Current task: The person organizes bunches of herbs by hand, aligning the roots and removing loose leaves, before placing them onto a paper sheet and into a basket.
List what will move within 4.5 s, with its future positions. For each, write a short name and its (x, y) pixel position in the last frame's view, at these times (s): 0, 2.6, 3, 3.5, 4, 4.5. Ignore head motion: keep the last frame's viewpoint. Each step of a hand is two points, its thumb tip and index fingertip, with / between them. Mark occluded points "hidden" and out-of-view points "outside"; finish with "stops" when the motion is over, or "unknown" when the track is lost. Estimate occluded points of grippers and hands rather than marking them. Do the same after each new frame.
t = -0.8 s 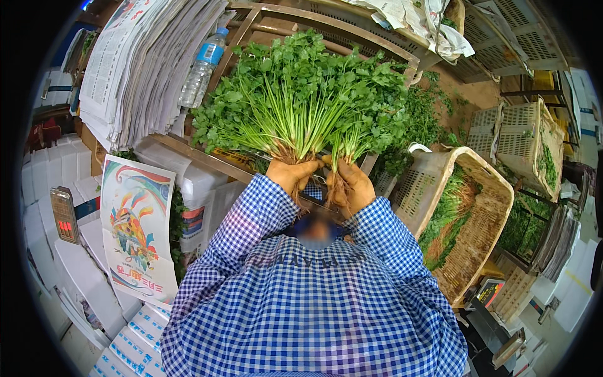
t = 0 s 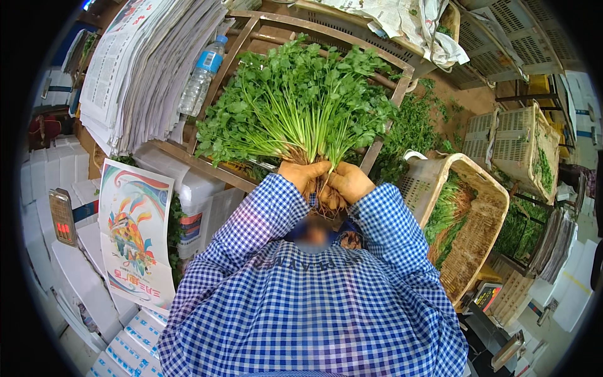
bunch of cilantro with roots: (300, 111) (294, 115) (309, 114) (299, 133) (357, 231) (321, 233)
left hand: (327, 160)/(326, 166) (323, 170)/(328, 168) (321, 185)/(316, 161) (293, 179)/(288, 190) (283, 256)/(286, 228) (283, 260)/(289, 241)
right hand: (326, 175)/(327, 176) (463, 111)/(470, 103) (417, 85)/(421, 75) (457, 121)/(463, 106) (308, 250)/(268, 200) (334, 265)/(304, 211)

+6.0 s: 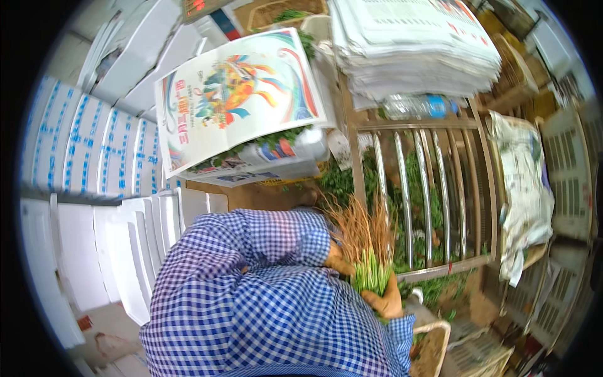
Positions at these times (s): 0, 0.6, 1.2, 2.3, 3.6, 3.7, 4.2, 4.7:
bunch of cilantro with roots: (370, 269) (306, 130) (274, 107) (270, 104) (264, 106) stops
left hand: (361, 274)/(349, 262) (287, 85)/(313, 113) (259, 88)/(256, 68) (265, 68)/(258, 70) (269, 69)/(270, 63) (273, 72)/(274, 68) (262, 51)/(257, 54) (275, 95)/(289, 73)
right hand: (362, 294)/(379, 263) (297, 136)/(329, 108) (275, 102)/(310, 80) (283, 86)/(299, 64) (276, 98)/(289, 76) (275, 99)/(289, 76) (276, 102)/(292, 76) (278, 103)/(289, 77)

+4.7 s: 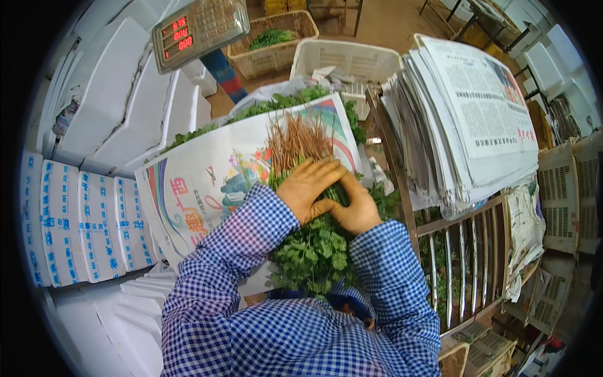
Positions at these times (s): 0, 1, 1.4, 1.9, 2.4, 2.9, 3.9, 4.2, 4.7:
bunch of cilantro with roots: (313, 212) (324, 207) (321, 206) (324, 203) (311, 206) (305, 203) (328, 209) (332, 209) (336, 213)
left hand: (338, 210)/(341, 166) (335, 201)/(346, 185) (295, 157)/(299, 151) (301, 152)/(301, 147) (300, 156)/(302, 151) (300, 157)/(303, 153) (319, 164)/(330, 151) (315, 160)/(328, 147) (337, 215)/(343, 192)
right hand: (328, 204)/(337, 169) (313, 250)/(332, 212) (310, 252)/(325, 217) (320, 253)/(336, 213) (320, 176)/(324, 169) (324, 162)/(329, 162) (419, 283)/(411, 280) (399, 298)/(401, 288) (371, 185)/(374, 178)

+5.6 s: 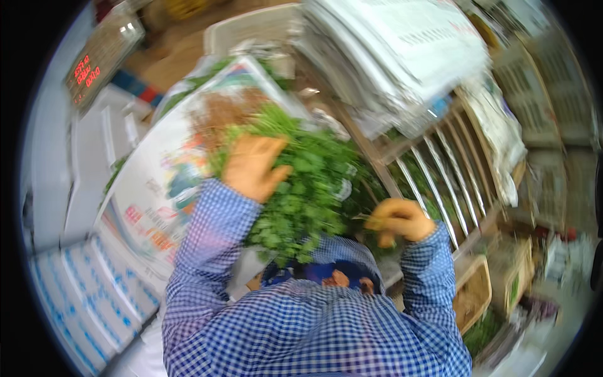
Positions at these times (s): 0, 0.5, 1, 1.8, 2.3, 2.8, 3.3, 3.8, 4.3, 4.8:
bunch of cilantro with roots: (290, 172) (390, 202) (457, 258) stops
bunch of cilantro with roots: hidden hidden (446, 274) (446, 274) (449, 270) (451, 269) (452, 267) (455, 266) (461, 271) (460, 282)
left hand: (282, 170)/(281, 141) (330, 174)/(346, 152) (462, 229)/(475, 224) (454, 212)/(462, 211) (454, 213)/(462, 211) (454, 215)/(461, 213) (453, 216)/(461, 213) (453, 217)/(461, 214) (457, 218)/(464, 214) (473, 280)/(476, 281)
right hand: (381, 221)/(375, 214) (381, 259)/(377, 254) (437, 301)/(436, 296) (438, 292)/(435, 295) (442, 286)/(442, 291) (453, 283)/(448, 291) (454, 281)/(451, 287) (462, 276)/(456, 285) (456, 283)/(456, 285) (449, 292)/(453, 294)

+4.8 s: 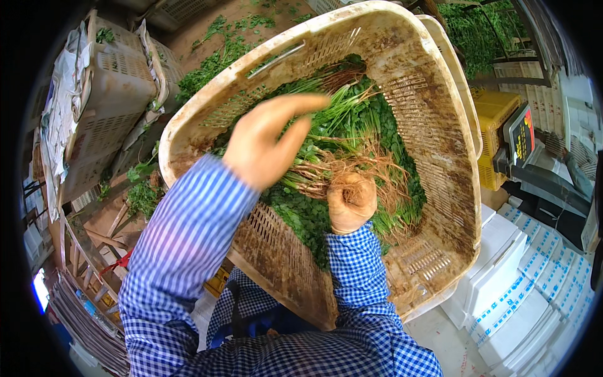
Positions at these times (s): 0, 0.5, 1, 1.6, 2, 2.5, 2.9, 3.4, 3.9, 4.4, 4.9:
bunch of cilantro with roots: (297, 172) (318, 167) (316, 168) (310, 149) (323, 160) (337, 175) (363, 237) (385, 283) outside (107, 370) (116, 321)
left hand: (300, 126)/(314, 103) (342, 147)/(337, 144) (328, 111)/(323, 91) (313, 131)/(334, 117) (320, 133)/(331, 124) (316, 127)/(345, 131) (319, 127)/(344, 127) (280, 169)/(320, 135) (216, 357)/(213, 341) (124, 376)/(117, 340) (140, 338)/(134, 326)
right hand: (332, 183)/(343, 175) (335, 159)/(380, 139) (336, 171)/(346, 162) (339, 128)/(382, 109) (349, 159)/(377, 146) (330, 201)/(360, 180) (368, 290)/(388, 274) (378, 303)/(398, 291) outside outside outside

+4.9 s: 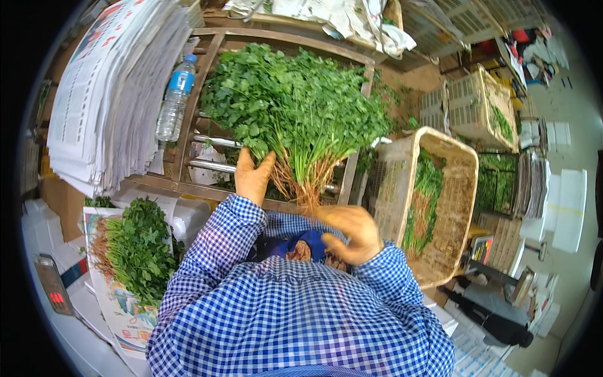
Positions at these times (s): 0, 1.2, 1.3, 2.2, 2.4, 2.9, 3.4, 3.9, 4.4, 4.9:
bunch of cilantro with roots: (297, 118) (177, 79) (177, 79) (177, 79) (177, 79) (222, 128) (284, 121) (288, 115) (277, 118) (269, 111)
small handful of cilantro sprigs: hidden hidden hidden (317, 191) (303, 186) (320, 191) (383, 140) (430, 135) (347, 132) (328, 95)
left hand: (271, 153)/(261, 142) (175, 186)/(184, 176) (174, 189)/(183, 181) (217, 159)/(232, 143) (195, 169)/(203, 153) (186, 176)/(187, 164) (246, 155)/(229, 147) (261, 151)/(248, 144) (255, 153)/(239, 145) (258, 148)/(246, 141)
right hand: (327, 234)/(323, 211) (302, 188)/(302, 187) (307, 191)/(307, 191) (313, 200)/(309, 197) (303, 202)/(296, 200) (318, 203)/(315, 203) (384, 165)/(383, 163) (423, 151)/(420, 153) (346, 156)/(340, 157) (325, 124)/(333, 119)

